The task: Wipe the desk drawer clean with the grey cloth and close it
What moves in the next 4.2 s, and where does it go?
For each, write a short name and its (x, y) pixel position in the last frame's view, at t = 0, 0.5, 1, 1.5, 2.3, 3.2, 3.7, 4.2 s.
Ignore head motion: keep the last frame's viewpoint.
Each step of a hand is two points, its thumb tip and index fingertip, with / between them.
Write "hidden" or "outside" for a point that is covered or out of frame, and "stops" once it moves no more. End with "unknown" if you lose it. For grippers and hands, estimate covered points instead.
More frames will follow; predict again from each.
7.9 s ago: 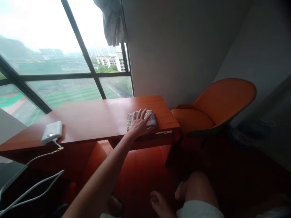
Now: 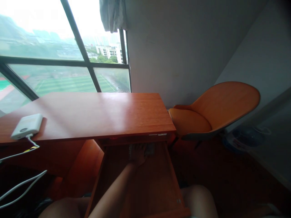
grey cloth: (142, 150) (123, 154) (124, 155) (124, 156) (133, 166) (125, 150) (139, 146) (159, 149)
left hand: (146, 155)/(147, 143) (125, 161)/(126, 148) (126, 164)/(127, 150) (127, 162)/(126, 150) (135, 173)/(136, 171) (123, 140)/(126, 137) (135, 138)/(137, 137) (157, 143)/(158, 140)

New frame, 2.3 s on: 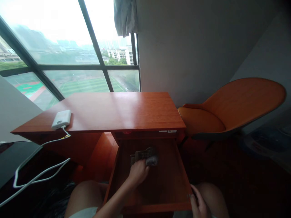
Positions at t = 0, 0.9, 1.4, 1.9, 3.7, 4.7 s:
grey cloth: (145, 158) (137, 144) (150, 141) (168, 145) (167, 144) (163, 147)
left hand: (147, 164)/(147, 163) (134, 134)/(137, 132) (146, 133)/(147, 133) (167, 139)/(167, 137) (168, 142)/(171, 137) (167, 149)/(167, 140)

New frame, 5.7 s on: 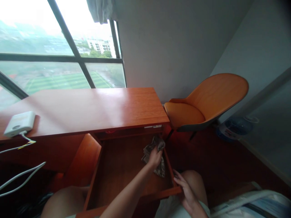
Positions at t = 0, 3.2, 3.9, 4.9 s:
grey cloth: (155, 155) hidden (125, 189) (154, 175)

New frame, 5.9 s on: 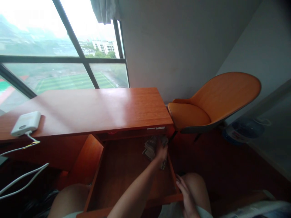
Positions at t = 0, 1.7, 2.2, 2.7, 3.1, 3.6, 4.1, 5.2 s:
grey cloth: (156, 149) (101, 184) (106, 160) (108, 156) (105, 168) (109, 150) (111, 148) (101, 198)
left hand: (168, 146)/(166, 138) (95, 205)/(99, 202) (106, 177)/(111, 166) (115, 165)/(117, 157) (108, 186)/(111, 172) (116, 152)/(117, 144) (127, 144)/(126, 140) (112, 205)/(105, 214)

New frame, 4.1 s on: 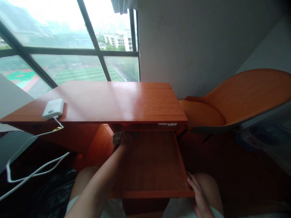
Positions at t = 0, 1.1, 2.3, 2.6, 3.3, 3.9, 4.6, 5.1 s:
grey cloth: (123, 139) (115, 181) hidden hidden (116, 165) (146, 185) (171, 185) (166, 186)
left hand: (137, 137)/(136, 133) (126, 189)/(119, 196) unknown

